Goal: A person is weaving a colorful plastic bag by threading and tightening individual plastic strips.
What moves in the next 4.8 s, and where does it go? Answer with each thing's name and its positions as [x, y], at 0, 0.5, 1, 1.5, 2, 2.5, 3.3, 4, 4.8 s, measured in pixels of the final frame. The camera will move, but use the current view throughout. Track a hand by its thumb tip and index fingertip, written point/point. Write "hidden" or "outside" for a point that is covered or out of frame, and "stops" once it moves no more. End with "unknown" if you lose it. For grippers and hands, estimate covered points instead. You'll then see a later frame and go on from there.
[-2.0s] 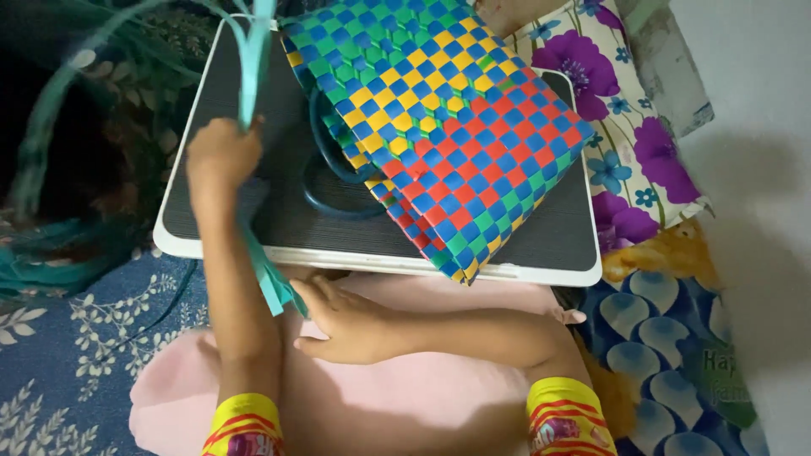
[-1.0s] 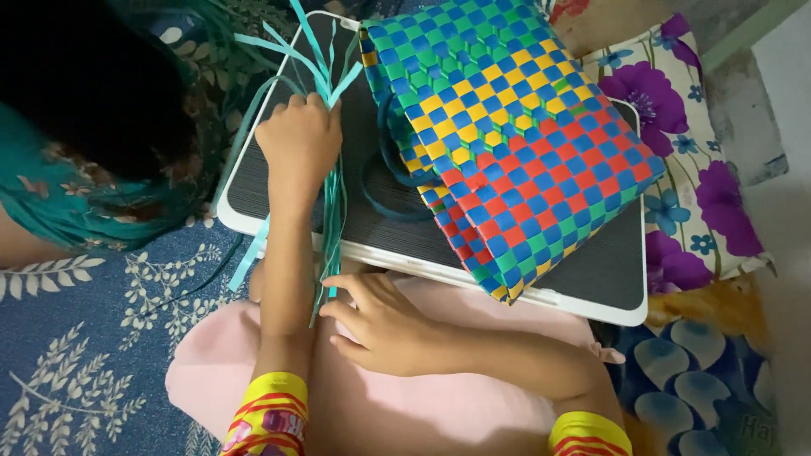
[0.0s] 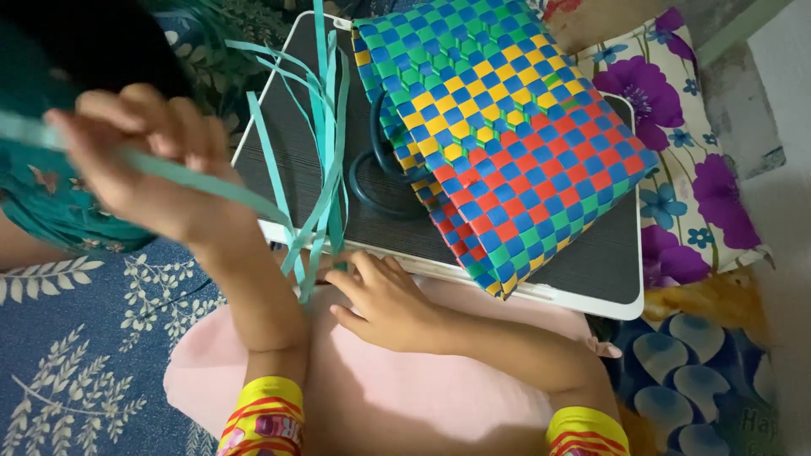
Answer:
teal plastic strip: [171, 172] [184, 297] [245, 274] [487, 325] [531, 353] [565, 353] [556, 304] [551, 357] [549, 367]
left hand: [72, 125]/[154, 135] outside/[8, 283] [63, 186]/[111, 228] [506, 271]/[525, 320] [551, 339]/[556, 322] [483, 237]/[441, 229] [448, 193]/[462, 187] [465, 217]/[463, 203] [448, 226]/[417, 224]
right hand: [336, 308]/[326, 280] [343, 303]/[330, 254] [397, 254]/[377, 271] [572, 291]/[534, 249] [565, 256]/[552, 268] [547, 235]/[560, 277] [550, 217]/[548, 212] [519, 268]/[506, 232] [540, 271]/[529, 279]

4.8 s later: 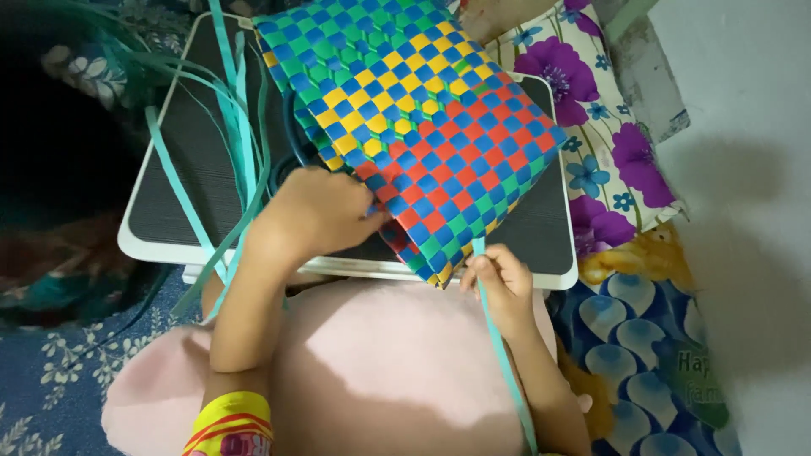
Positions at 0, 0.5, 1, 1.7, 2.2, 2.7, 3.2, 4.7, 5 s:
teal plastic strip: [499, 348] [504, 362] [499, 353] [496, 349] [496, 350] [494, 332] [483, 324] [459, 279] [455, 268]
left hand: [383, 224]/[352, 225] [388, 248]/[356, 232] [424, 217]/[397, 244] [431, 217]/[402, 250] [432, 220]/[412, 245] [424, 221]/[403, 248] [426, 219]/[404, 253] [420, 222]/[409, 262] [430, 226]/[418, 268]
right hand: [480, 256]/[472, 265] [462, 272]/[474, 303] [459, 271]/[473, 303] [455, 257]/[458, 289] [463, 287]/[468, 300] [456, 263]/[464, 282] [452, 269]/[465, 291] [457, 284]/[459, 301] [457, 279]/[457, 296]

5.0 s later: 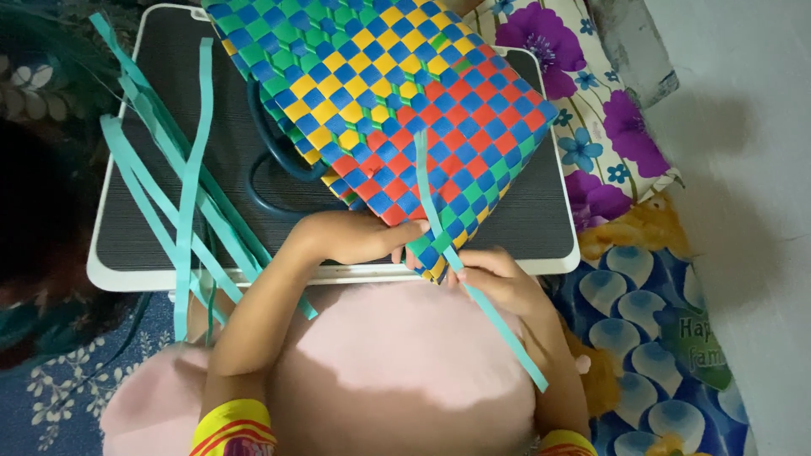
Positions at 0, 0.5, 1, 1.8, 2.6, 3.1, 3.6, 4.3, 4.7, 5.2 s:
teal plastic strip: [455, 262] [433, 225] [411, 209] [368, 166] [371, 132] [348, 141] [353, 167] [314, 158] [324, 157] [349, 138]
left hand: [425, 222]/[416, 266] [425, 224]/[415, 262] [426, 226]/[409, 255] [427, 225]/[412, 252] [426, 233]/[418, 252] [410, 237]/[392, 258] [411, 261]/[407, 270] [413, 272]/[400, 297] [403, 280]/[387, 298] [410, 272]/[390, 297]
right hand: [458, 273]/[459, 291] [456, 272]/[457, 294] [457, 276]/[460, 294] [469, 271]/[465, 294] [451, 263]/[451, 287] [469, 269]/[465, 290] [459, 282]/[450, 284] [453, 269]/[448, 274] [452, 263]/[444, 267] [446, 269]/[440, 264]

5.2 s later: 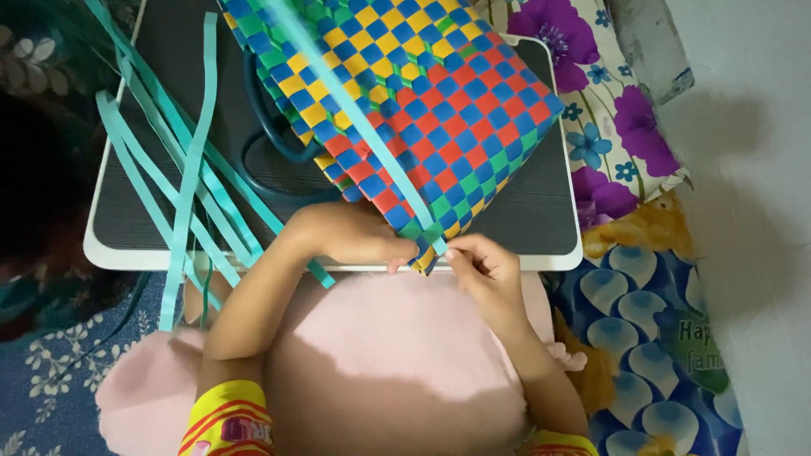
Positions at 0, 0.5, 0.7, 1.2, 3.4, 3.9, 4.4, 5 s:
teal plastic strip: [191, 170] [191, 170] [191, 170] [191, 170] [191, 170] [191, 170] [191, 170] [193, 143]
right hand: [448, 256]/[443, 250] [451, 249]/[448, 243] [455, 250]/[448, 243] [466, 254]/[445, 243] [477, 252]/[479, 268] [478, 253]/[468, 259] [462, 268]/[448, 272] [462, 265]/[448, 274]

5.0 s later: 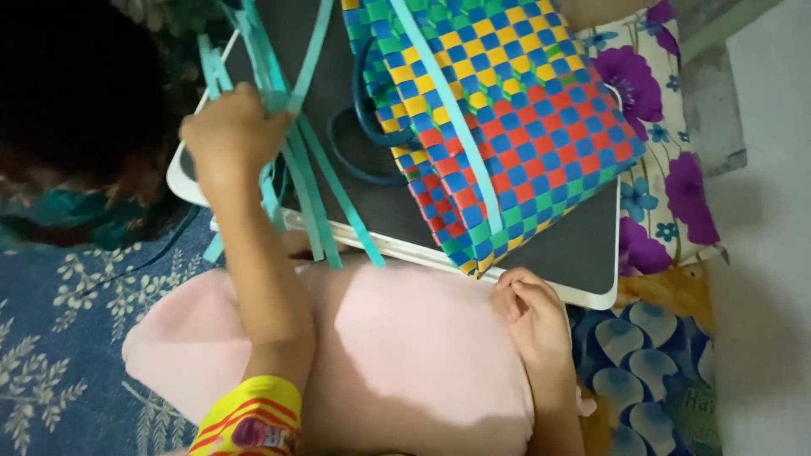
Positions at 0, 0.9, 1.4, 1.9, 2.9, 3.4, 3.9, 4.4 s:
teal plastic strip: [293, 108] [336, 80] [647, 202] [676, 372] [522, 349] [520, 346] [512, 353] [505, 352]
left hand: [292, 112]/[251, 118] [348, 88]/[324, 30] [566, 254]/[580, 209] [582, 380]/[579, 372] [460, 116]/[416, 159] [474, 158]/[475, 178] [465, 163]/[476, 164] [465, 158]/[477, 161]
right hand: [515, 280]/[499, 286] [520, 277]/[506, 282] [542, 284]/[530, 288] outside [496, 279]/[491, 312] [506, 275]/[513, 315] [500, 271]/[501, 310] [497, 261]/[494, 303]

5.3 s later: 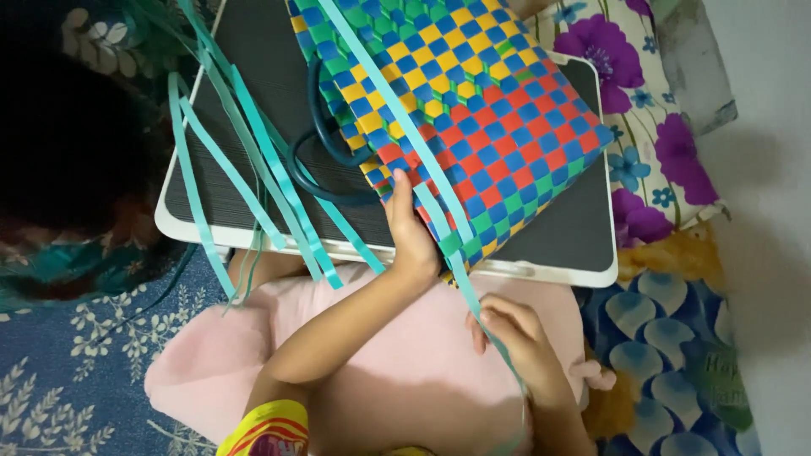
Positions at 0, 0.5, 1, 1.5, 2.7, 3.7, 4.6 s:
multicolored woven plastic bag: [446, 108] [447, 110] [447, 105] [440, 101] [453, 109] [486, 127] [449, 108]
teal plastic strip: [479, 319] [482, 292] [488, 274] [466, 253] [441, 217] [436, 183] [401, 132]
left hand: [397, 175]/[428, 159] [403, 181]/[438, 166] [418, 180]/[431, 219] [410, 176]/[423, 211] [414, 174]/[426, 187] [427, 170]/[443, 198] [415, 154]/[433, 182]
right hand: [478, 304]/[472, 329] [490, 301]/[480, 325] [493, 282]/[483, 301] [507, 291]/[514, 320] [481, 286]/[480, 303] [499, 284]/[497, 293] [477, 272]/[476, 270]

